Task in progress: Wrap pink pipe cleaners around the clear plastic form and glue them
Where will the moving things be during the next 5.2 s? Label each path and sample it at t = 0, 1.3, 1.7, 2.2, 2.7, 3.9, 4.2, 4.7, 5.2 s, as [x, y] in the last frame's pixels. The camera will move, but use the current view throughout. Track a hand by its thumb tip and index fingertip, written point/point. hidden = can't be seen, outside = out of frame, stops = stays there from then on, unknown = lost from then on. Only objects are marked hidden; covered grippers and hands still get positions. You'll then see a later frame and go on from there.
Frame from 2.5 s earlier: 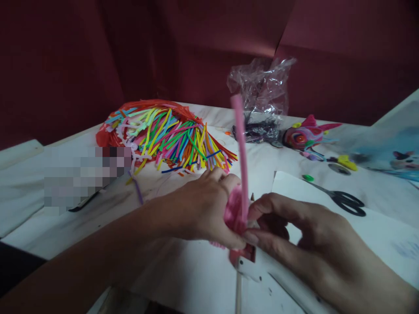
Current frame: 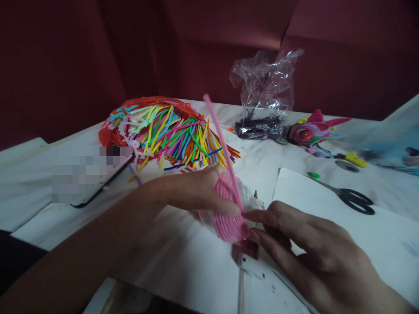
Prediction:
pink pipe cleaner: [228, 161] [235, 172] [229, 174] [224, 169] [224, 168] [218, 170] [218, 168] [224, 170] [229, 175]
left hand: [241, 214]/[243, 203] [251, 191]/[231, 188] [244, 200]/[240, 192] [248, 198]/[244, 193] [248, 195]/[240, 195] [243, 213]/[243, 189] [242, 215]/[243, 192] [242, 210]/[242, 186] [244, 202]/[242, 185]
right hand: [271, 228]/[250, 217] [263, 247]/[238, 226] [246, 270]/[244, 222] [255, 252]/[244, 216] [250, 262]/[246, 219] [256, 252]/[247, 219] [253, 257]/[253, 220] [255, 253]/[256, 219] [259, 251]/[260, 220]

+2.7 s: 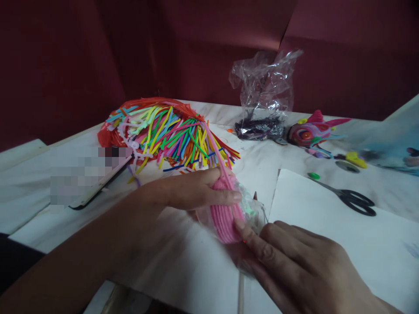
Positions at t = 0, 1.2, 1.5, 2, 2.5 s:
pink pipe cleaner: [223, 171] [216, 173] [216, 171] [222, 173] [228, 178]
left hand: [247, 200]/[238, 199] [241, 218]/[241, 192] [240, 221]/[241, 195] [240, 215]/[240, 189] [242, 206]/[240, 188]
right hand: [249, 269]/[245, 224] [255, 259]/[245, 224] [252, 263]/[252, 224] [254, 259]/[255, 223] [258, 256]/[260, 223]

